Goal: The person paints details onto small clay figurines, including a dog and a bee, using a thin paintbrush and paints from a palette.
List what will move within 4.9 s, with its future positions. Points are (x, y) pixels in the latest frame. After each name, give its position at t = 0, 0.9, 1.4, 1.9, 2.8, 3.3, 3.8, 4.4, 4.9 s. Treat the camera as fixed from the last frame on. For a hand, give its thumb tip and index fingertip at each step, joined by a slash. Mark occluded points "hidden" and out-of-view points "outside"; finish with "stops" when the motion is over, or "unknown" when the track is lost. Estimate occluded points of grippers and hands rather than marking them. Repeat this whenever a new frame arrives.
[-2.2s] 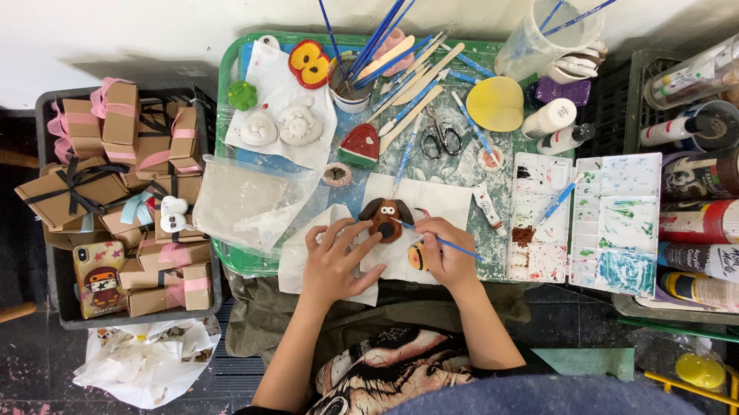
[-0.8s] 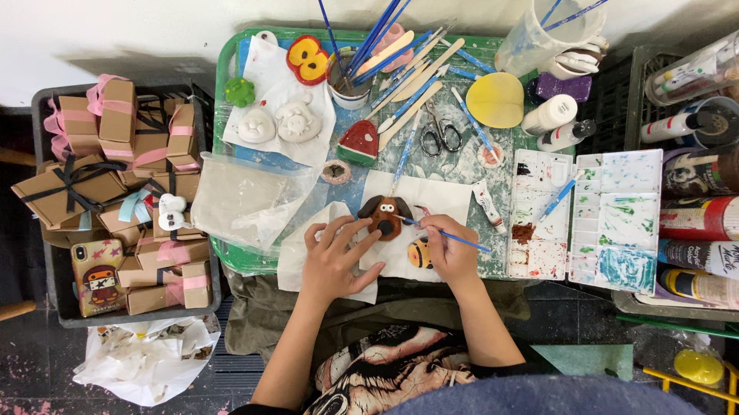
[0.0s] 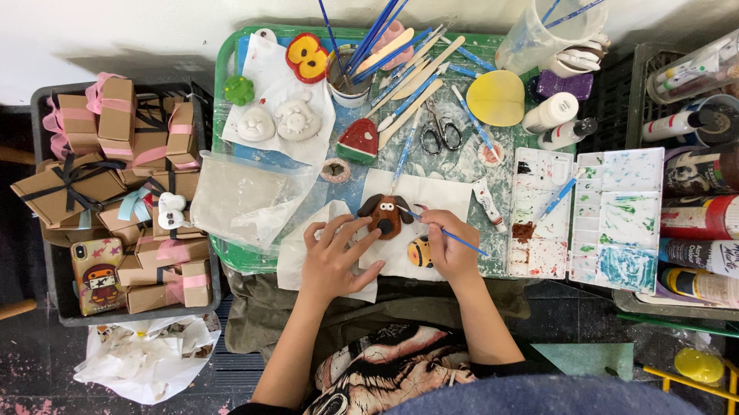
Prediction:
thin light-blue paintbrush: (447, 233) (450, 234) (452, 217) (458, 220) (455, 218) (459, 220) (445, 186) (445, 179) (447, 179)
right hand: (432, 221)/(426, 219) (435, 220)/(427, 221) (439, 210)/(432, 208) (447, 210)/(438, 211) (444, 210)/(435, 209) (449, 210)/(436, 213) (436, 180)/(426, 188) (433, 173)/(424, 181) (436, 173)/(427, 182)

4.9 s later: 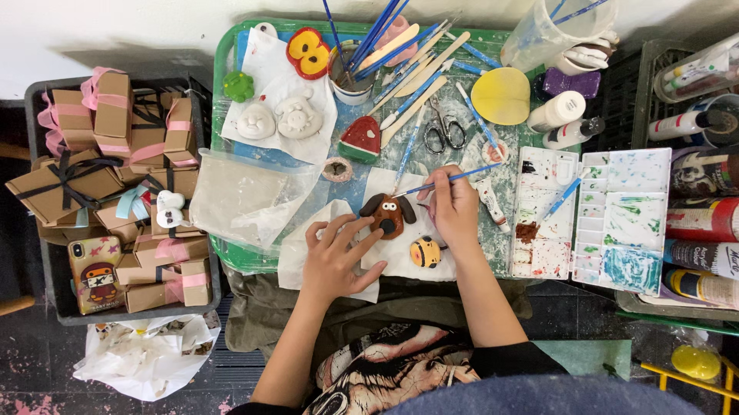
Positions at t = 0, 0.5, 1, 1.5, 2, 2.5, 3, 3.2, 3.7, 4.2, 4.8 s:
thin light-blue paintbrush: (450, 179) (539, 217) (475, 260) (418, 288) (381, 270) (347, 255) (331, 231) (333, 239) (334, 237) (323, 248) (323, 248)
yellow clay bee figurine: (425, 252) (425, 252) (425, 252) (425, 252) (425, 252) (425, 252) (426, 254) (426, 254) (433, 246) stops
bunch of blue paintbrushes: (378, 31) (378, 31) (378, 31) (378, 31) (378, 31) (378, 31) (378, 31) (378, 31) (378, 31) (378, 31) outside
left hand: (385, 259)/(378, 234) (379, 257)/(373, 230) (379, 263)/(376, 258) (381, 279)/(378, 268) (372, 270)/(377, 255) (351, 244)/(355, 232) (331, 240)/(325, 229) (336, 245)/(330, 234) (338, 244)/(330, 240) (332, 185)/(325, 173) (338, 47)/(327, 14)
right hand: (440, 173)/(430, 182) (534, 206)/(524, 204) (462, 251)/(464, 252) (403, 279)/(409, 276) (387, 296)/(390, 292) (386, 299)/(391, 291) (417, 269)/(433, 239) (414, 266)/(425, 241) (420, 257)/(432, 235) (450, 94)/(463, 69) outside

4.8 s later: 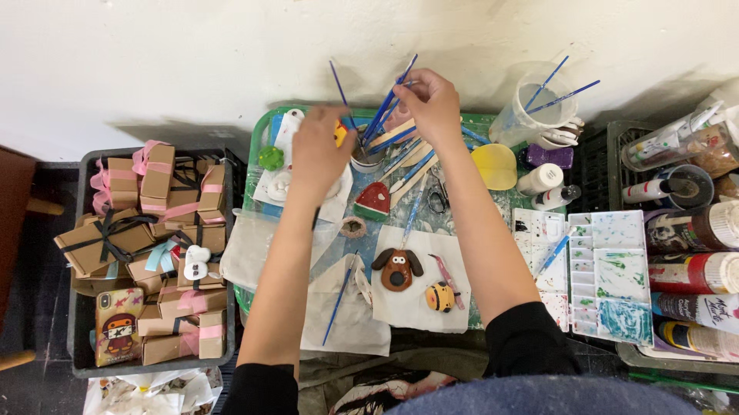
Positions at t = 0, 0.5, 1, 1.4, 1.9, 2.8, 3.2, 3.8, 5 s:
dark-blue flat-tipped paintbrush: (343, 98) (329, 97) (315, 99) (315, 97) (426, 187) (423, 245) (411, 265) (373, 270) (583, 335)
bunch of blue paintbrushes: (389, 101) (398, 95) (396, 105) (398, 110) (393, 117) stops
left hand: (352, 133)/(345, 110) (336, 106)/(335, 94) (312, 98)/(310, 84) (322, 98)/(318, 87) (418, 192)/(421, 181) (319, 294)/(314, 281) (324, 296)/(321, 284) (318, 293)/(312, 280) (398, 300)/(380, 260)
right hand: (398, 89)/(402, 83) (413, 76)/(415, 69) (409, 92)/(412, 89) (410, 96)/(437, 77) (430, 187)/(423, 175) (445, 245)/(435, 246) (433, 261)/(424, 264) (385, 269)/(381, 267) (599, 335)/(588, 331)

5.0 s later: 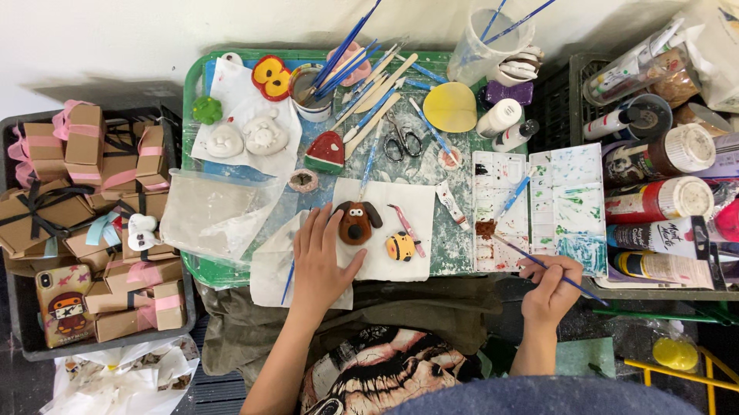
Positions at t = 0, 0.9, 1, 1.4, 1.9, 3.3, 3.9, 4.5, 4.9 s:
dark-blue flat-tipped paintbrush: (545, 267) (430, 267) (425, 260) (418, 229) (415, 223) (411, 222) (419, 223) (435, 227) (399, 267)
right hand: (560, 265)/(550, 262) (433, 265)/(426, 262) (426, 256)/(419, 252) (414, 223)/(403, 226) (415, 217)/(404, 222) (412, 216)/(402, 220) (425, 217)/(414, 221) (435, 224)/(430, 226) (388, 262)/(387, 255)

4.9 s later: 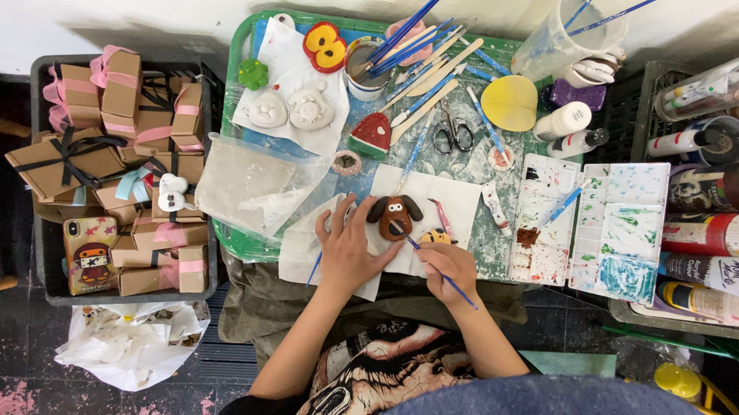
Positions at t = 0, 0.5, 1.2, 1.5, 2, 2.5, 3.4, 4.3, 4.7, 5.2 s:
dark-blue flat-tipped paintbrush: (434, 265) (419, 263) (432, 283) (438, 280) (452, 259) (458, 258) (455, 278) (484, 242) (466, 265) (477, 251)
left hand: (398, 240)/(370, 199) (397, 241)/(372, 200) (389, 241)/(370, 200) (387, 242)/(371, 199) (372, 231)/(374, 203) (371, 223)/(374, 202) (373, 224)/(374, 207) (376, 224)/(375, 208) (377, 229)/(372, 209) (380, 240)/(378, 204)
right hand: (424, 259)/(423, 251) (406, 257)/(408, 249) (417, 277)/(416, 265) (428, 275)/(425, 265) (456, 259)/(446, 257) (465, 258)/(454, 256) (455, 276)/(446, 274) (495, 240)/(480, 240) (456, 257)/(459, 252) (482, 254)/(478, 247)

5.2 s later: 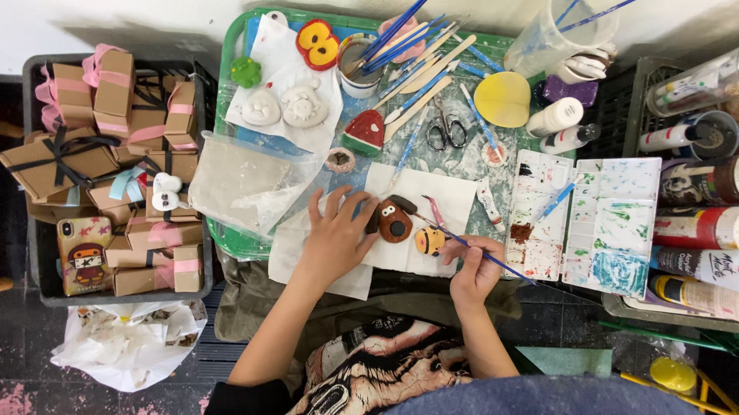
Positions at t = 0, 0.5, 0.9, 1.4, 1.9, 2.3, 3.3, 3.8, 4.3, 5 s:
dark-blue flat-tipped paintbrush: (471, 247) (469, 249) (472, 251) (451, 241) (457, 239) (465, 229) (465, 225) (465, 232) (444, 267) (431, 270)
brown clay dog figurine: (393, 220) (390, 220) (384, 217) (381, 210) (381, 211) (383, 216) (382, 216) (383, 217) (385, 218) (387, 211)
yellow clay bee figurine: (430, 240) (430, 240) (430, 240) (436, 241) (441, 237) (448, 229) (446, 226) (448, 217) stops
left hand: (375, 237)/(372, 201) (380, 239)/(364, 211) (368, 231)/(355, 210) (405, 240)/(407, 223) (411, 231)/(411, 226) (421, 275)/(414, 249) (431, 332)/(434, 307) (357, 227)/(368, 206) (358, 233)/(366, 210) (374, 239)/(366, 213)
right hand: (476, 250)/(472, 243) (473, 253)/(470, 246) (467, 255)/(467, 244) (425, 248)/(444, 236) (432, 244)/(452, 231) (439, 239)/(458, 222) (437, 238)/(457, 221) (442, 235)/(460, 227) (438, 269)/(438, 266) (425, 264)/(431, 263)

